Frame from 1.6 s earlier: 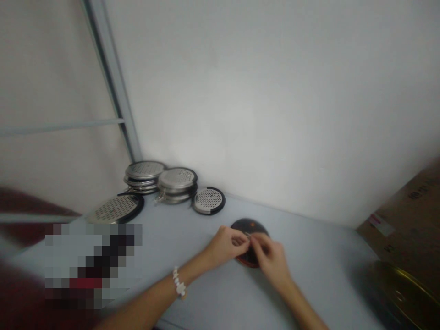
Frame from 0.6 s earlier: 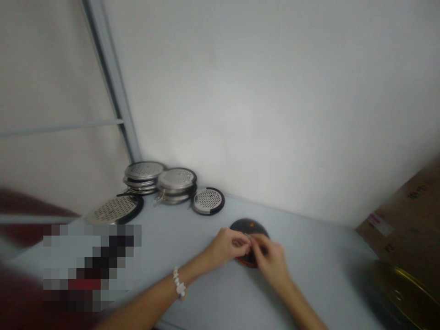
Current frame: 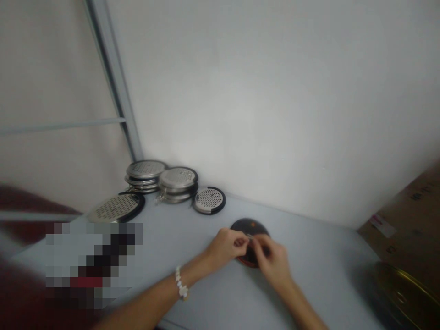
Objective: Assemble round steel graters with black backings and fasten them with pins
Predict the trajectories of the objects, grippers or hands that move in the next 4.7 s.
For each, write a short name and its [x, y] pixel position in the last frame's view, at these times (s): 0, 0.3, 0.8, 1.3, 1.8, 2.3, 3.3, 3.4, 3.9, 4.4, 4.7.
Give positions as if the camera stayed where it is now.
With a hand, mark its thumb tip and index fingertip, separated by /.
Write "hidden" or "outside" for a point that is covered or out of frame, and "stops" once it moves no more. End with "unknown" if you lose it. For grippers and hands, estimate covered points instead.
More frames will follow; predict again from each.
left hand: [245, 247]/[249, 247] [243, 243]/[245, 247] [245, 244]/[245, 246] [244, 242]/[246, 244] [247, 237]/[248, 239] [247, 239]/[245, 242] [247, 240]/[248, 242] [247, 242]/[250, 244] [247, 241]/[250, 243] [247, 239]/[246, 240] [247, 233]/[248, 236]

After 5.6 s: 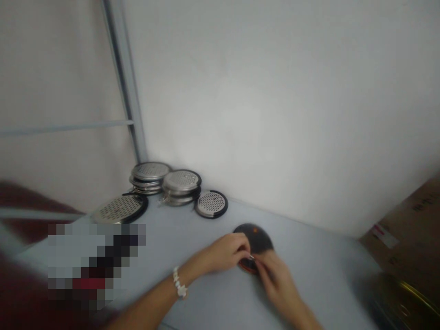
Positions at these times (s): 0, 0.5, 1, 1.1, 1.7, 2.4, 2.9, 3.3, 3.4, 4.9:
left hand: [249, 254]/[251, 257] [247, 260]/[248, 262] [247, 260]/[246, 261] [248, 261]/[246, 261] [251, 261]/[247, 255] [252, 257]/[247, 254] [251, 258]/[247, 257] [252, 259]/[247, 258] [252, 258]/[247, 258] [257, 283]/[255, 260]
right hand: [258, 263]/[249, 257] [257, 271]/[250, 271] [258, 271]/[250, 272] [258, 271]/[250, 272] [258, 271]/[250, 272] [258, 270]/[250, 270] [257, 269]/[251, 273] [258, 269]/[251, 273] [258, 268]/[252, 274] [262, 265]/[256, 270]

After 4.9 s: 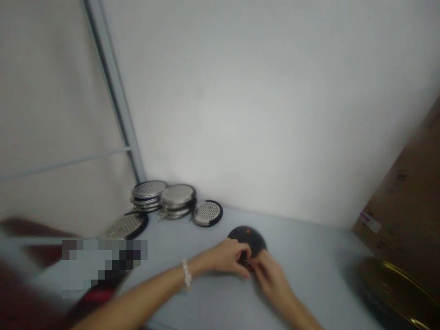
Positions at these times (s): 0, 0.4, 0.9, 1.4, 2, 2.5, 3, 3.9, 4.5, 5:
round steel grater with black backing: [247, 247] [248, 245] [217, 213] [208, 209] stops
round gold metal dish: [401, 292] [401, 292] [401, 292] [401, 292] [401, 292] [401, 289] [329, 262] [246, 231] [241, 227] [241, 232]
perforated steel lid with black rim: hidden hidden hidden hidden hidden hidden hidden [247, 245] [242, 242] [242, 237]
left hand: [250, 280]/[249, 260] [247, 264]/[251, 257] [210, 217]/[208, 215] [199, 217]/[196, 217] [194, 226]/[191, 221] [232, 214]/[227, 208] [226, 216]/[222, 210] [232, 228]/[232, 226] [226, 227]/[228, 220] [224, 232]/[228, 226]
right hand: [254, 264]/[249, 269] [255, 265]/[248, 265] [259, 264]/[252, 260] [260, 261]/[253, 258] [398, 319]/[422, 315] [408, 326]/[429, 325] unknown

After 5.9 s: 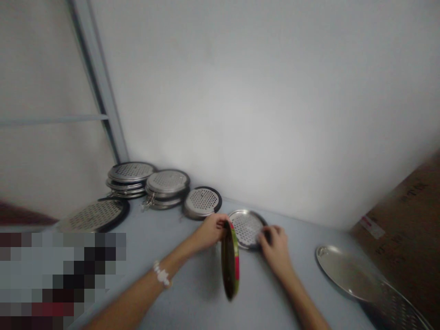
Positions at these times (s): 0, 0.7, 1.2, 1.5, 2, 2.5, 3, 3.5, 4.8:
round gold metal dish: [230, 259] [242, 293] stops
thin perforated steel disc: [247, 228] [247, 228] [244, 229] [242, 228] [241, 227] [234, 221] [237, 278] [245, 283] [245, 292]
left hand: [228, 235]/[231, 232] [232, 235]/[236, 234] [231, 230]/[233, 222] [232, 237]/[237, 223] [232, 242]/[236, 227] [230, 220]/[232, 221] [241, 253]/[244, 248] [240, 265]/[245, 258] [233, 297]/[250, 266]
right hand: [261, 233]/[262, 230] [257, 233]/[258, 228] [258, 233]/[258, 227] [257, 234]/[256, 228] [260, 233]/[258, 226] [265, 230]/[263, 226] stops

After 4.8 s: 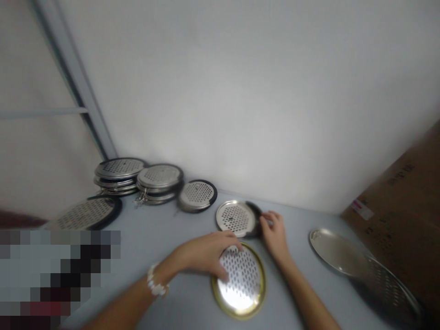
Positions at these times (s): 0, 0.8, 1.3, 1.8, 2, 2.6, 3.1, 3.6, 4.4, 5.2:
round gold metal dish: [238, 280] [245, 278] [246, 276] stops
thin perforated steel disc: [240, 278] [245, 278] [247, 273] stops
left hand: [230, 283]/[246, 254] [239, 290]/[250, 260] [237, 290]/[246, 257] [238, 287]/[250, 250] [239, 288]/[249, 249] [239, 293]/[247, 251] [242, 289]/[247, 249] [239, 283]/[234, 252] stops
right hand: [263, 217]/[261, 215] [261, 217]/[260, 216] [261, 218]/[259, 216] [261, 218]/[259, 216] [260, 219]/[258, 217] [260, 219]/[258, 217] [260, 219]/[257, 217] [252, 223]/[254, 216] stops

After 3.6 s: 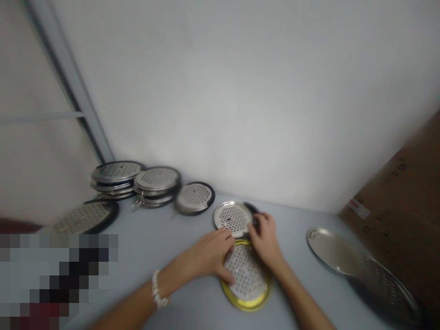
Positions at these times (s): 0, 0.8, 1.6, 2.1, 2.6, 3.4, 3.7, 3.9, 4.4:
round gold metal dish: [245, 275] [245, 274] [244, 275] [245, 278] [245, 278] [245, 281] [246, 282] [246, 283] [246, 285]
left hand: [237, 285]/[232, 254] [235, 284]/[236, 253] [235, 286]/[235, 255] [236, 287]/[236, 258] [238, 285]/[235, 262] [231, 289]/[249, 256] [233, 295]/[249, 257] [233, 297]/[251, 255] [235, 297]/[253, 256]
right hand: [250, 224]/[252, 217] [248, 225]/[250, 219] [249, 225]/[250, 219] [249, 224]/[250, 219] [249, 224]/[251, 219] [250, 224]/[251, 219] [250, 224]/[251, 219] [250, 222]/[252, 217] [250, 310]/[266, 268]

